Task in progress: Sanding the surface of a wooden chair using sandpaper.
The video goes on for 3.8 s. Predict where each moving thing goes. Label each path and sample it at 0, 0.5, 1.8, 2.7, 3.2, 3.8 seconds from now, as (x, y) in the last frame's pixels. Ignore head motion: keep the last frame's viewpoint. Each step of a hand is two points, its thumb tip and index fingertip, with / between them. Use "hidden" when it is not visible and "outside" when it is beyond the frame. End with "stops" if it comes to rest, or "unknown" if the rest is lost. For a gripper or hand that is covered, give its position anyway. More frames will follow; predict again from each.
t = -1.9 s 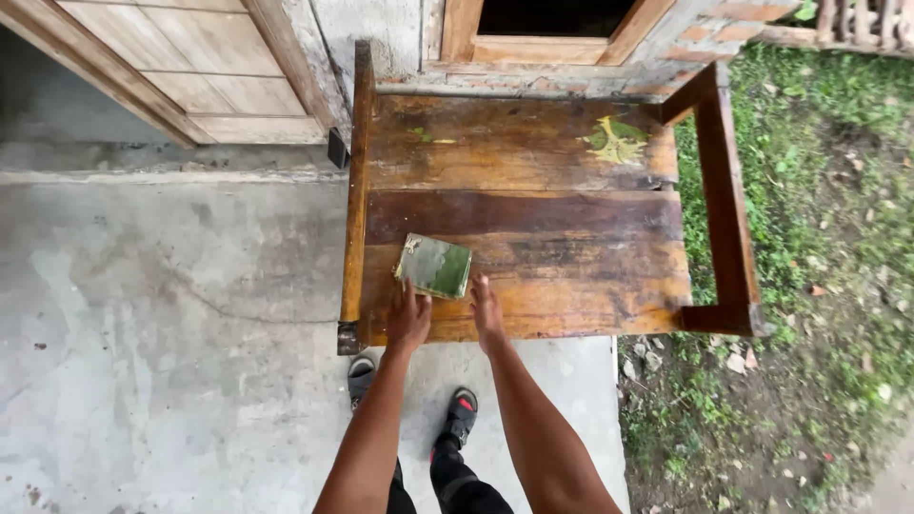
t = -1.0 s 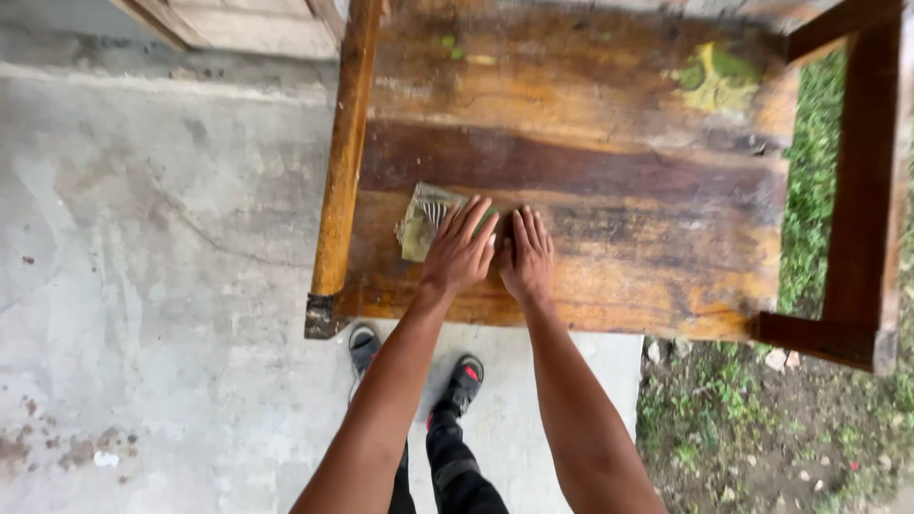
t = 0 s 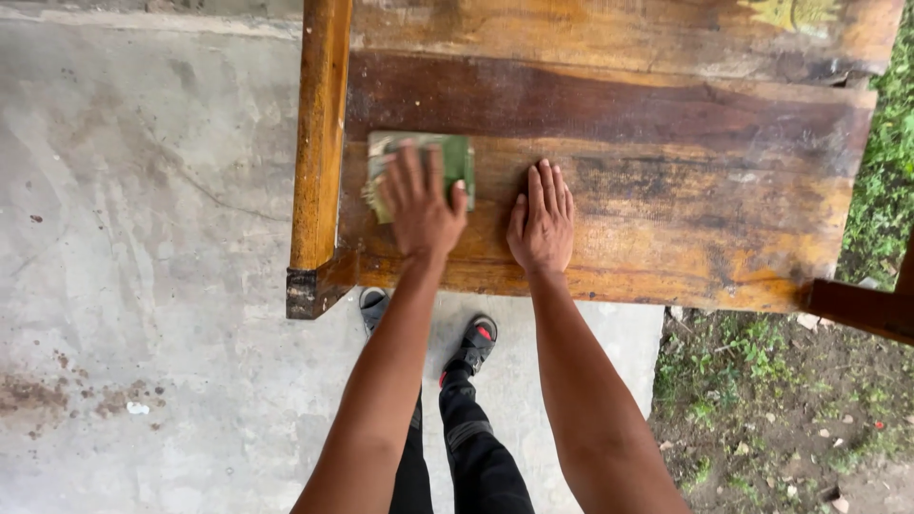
folded green sandpaper: (421, 174) (472, 180) (413, 187) (437, 211) (469, 189) (440, 185)
left hand: (460, 185)/(435, 147) (506, 197)/(471, 149) (443, 191)/(422, 154) (465, 217)/(451, 177) (502, 196)/(490, 154) (473, 193)/(459, 151)
right hand: (524, 196)/(535, 164) (524, 191)/(536, 163) (528, 189)/(539, 163) (567, 224)/(586, 192) (572, 222)/(593, 191) (576, 221)/(592, 191)

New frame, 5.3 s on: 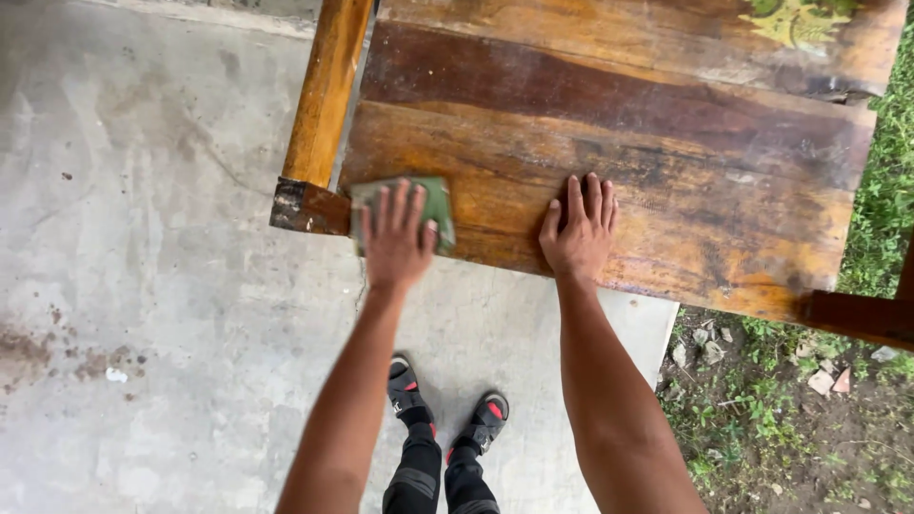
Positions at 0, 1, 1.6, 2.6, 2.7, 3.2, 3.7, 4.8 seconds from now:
folded green sandpaper: (401, 216) (424, 215) (504, 216) (444, 163) (390, 152) (523, 152) (526, 153) (438, 98)
left hand: (435, 226)/(423, 190) (455, 222)/(442, 185) (529, 233)/(527, 193) (473, 171)/(454, 136) (428, 148)/(403, 119) (540, 160)/(534, 115) (404, 138)/(380, 108) (396, 133)/(377, 107)
right hand: (558, 202)/(574, 178) (561, 206)/(575, 184) (564, 206)/(573, 180) (561, 199)/(574, 176) (560, 199)/(574, 176) (559, 203)/(574, 179) (553, 192)/(588, 164) (447, 120)/(446, 79)

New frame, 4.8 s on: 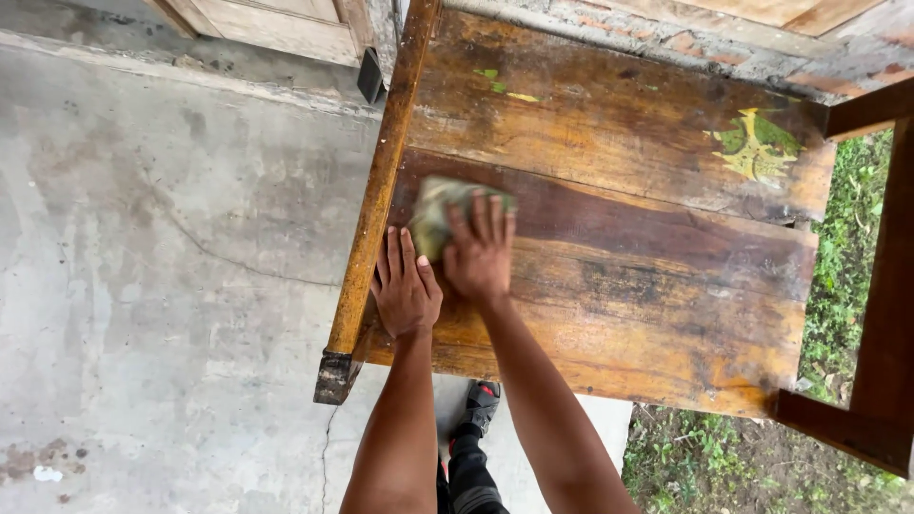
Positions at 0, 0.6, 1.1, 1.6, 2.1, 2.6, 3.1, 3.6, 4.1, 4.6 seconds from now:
folded green sandpaper: (460, 217) (399, 224) (446, 186) (533, 213) (570, 234) (583, 215) (551, 201) (600, 196) (586, 204) (553, 181)
left hand: (423, 257)/(403, 229) (415, 258)/(385, 232) (419, 258)/(393, 230) (418, 259)/(396, 233) (420, 261)/(397, 234) (418, 259)/(397, 232) (418, 260)/(397, 232) (416, 258)/(394, 230) (443, 204)/(432, 180) (445, 203)/(433, 179)
right hand: (467, 236)/(467, 198) (410, 256)/(391, 236) (432, 194)/(440, 164) (517, 223)/(534, 198) (544, 245)/(562, 221) (553, 225)/(573, 202) (536, 219)/(543, 188) (584, 210)/(602, 186) (572, 215)/(582, 188) (540, 194)/(552, 169)

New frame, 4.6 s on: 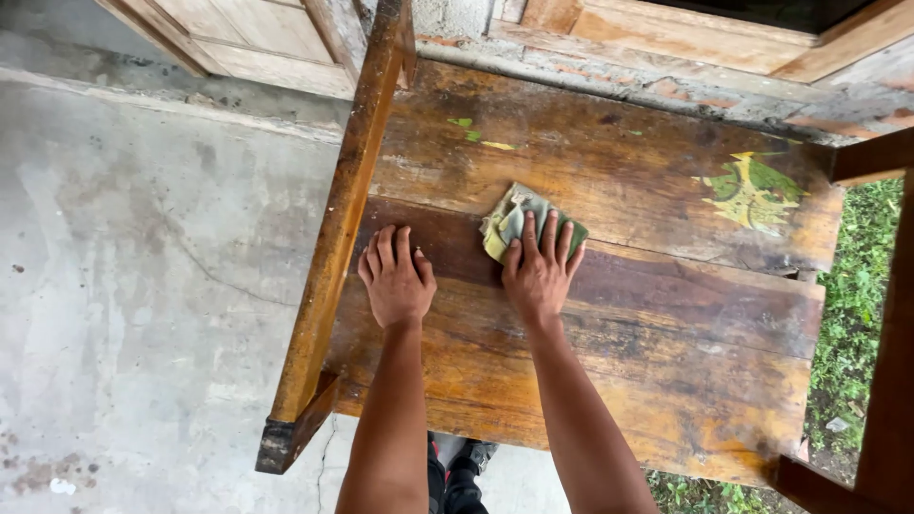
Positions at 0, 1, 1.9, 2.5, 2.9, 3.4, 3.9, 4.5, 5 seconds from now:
folded green sandpaper: (533, 227) (411, 200) (411, 200) (538, 213) (425, 198) (425, 198) (429, 196) (476, 205) (493, 198)
left hand: (417, 252)/(404, 227) (436, 251)/(381, 222) (420, 250)/(383, 222) (417, 251)/(388, 223) (415, 248)/(386, 222) (416, 253)/(389, 224) (438, 202)/(416, 164) (490, 218)/(477, 179) (510, 219)/(495, 179)
right hand: (519, 241)/(533, 213) (387, 218)/(386, 193) (391, 218)/(390, 189) (519, 222)/(538, 197) (510, 219)/(530, 192) (526, 225)/(551, 198) (527, 226)/(554, 200) (535, 223)/(562, 200) (534, 223)/(559, 200)

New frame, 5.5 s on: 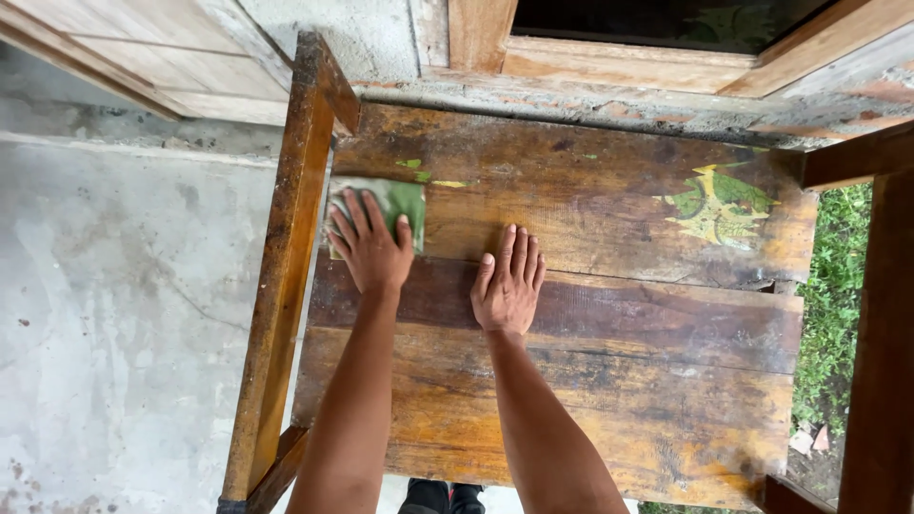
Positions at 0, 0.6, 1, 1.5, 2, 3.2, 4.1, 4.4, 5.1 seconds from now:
folded green sandpaper: (376, 218) (442, 218) (426, 209) (426, 209) (387, 192) (457, 219) (503, 205) (412, 181) (405, 141)
left hand: (403, 217)/(365, 190) (459, 232)/(442, 191) (383, 242)/(359, 216) (381, 244)/(357, 219) (388, 252)/(365, 223) (388, 254)/(364, 220) (387, 249)/(365, 220) stops
right hand: (489, 255)/(515, 226) (489, 255)/(516, 226) (482, 254)/(509, 226) (478, 252)/(506, 222) (380, 220)/(386, 186) (435, 239)/(444, 205) (475, 218)/(495, 188) (403, 198)/(415, 165) (379, 159)/(384, 126)

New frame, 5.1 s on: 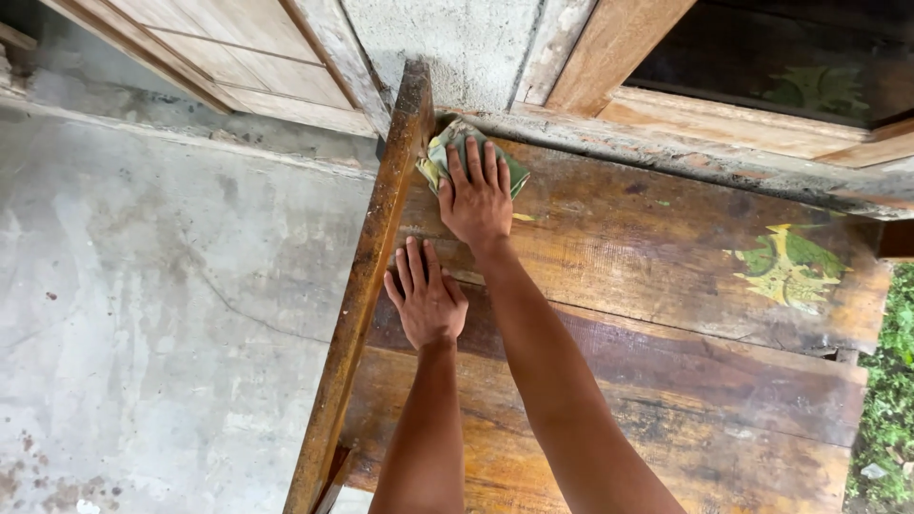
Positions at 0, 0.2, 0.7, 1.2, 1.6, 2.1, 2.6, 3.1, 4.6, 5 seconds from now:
folded green sandpaper: (473, 164) (485, 165) (585, 189) (526, 219) (600, 247) (520, 241) (558, 240) (587, 228) (754, 236) (649, 223)
left hand: (441, 271)/(422, 241) (442, 271)/(422, 239) (442, 273)/(423, 243) (449, 271)/(422, 241) (446, 269)/(423, 240) (446, 269)/(423, 240) (444, 271)/(425, 241) (542, 252)/(537, 219) (588, 237)/(576, 205) (589, 238)/(576, 211)
right hand: (445, 181)/(453, 147) (458, 180)/(469, 145) (560, 192)/(580, 163) (508, 232)/(525, 200) (566, 263)/(582, 229) (492, 265)/(502, 230) (527, 261)/(541, 225) (553, 249)/(563, 212) (728, 229)/(752, 209) (630, 244)/(638, 210)

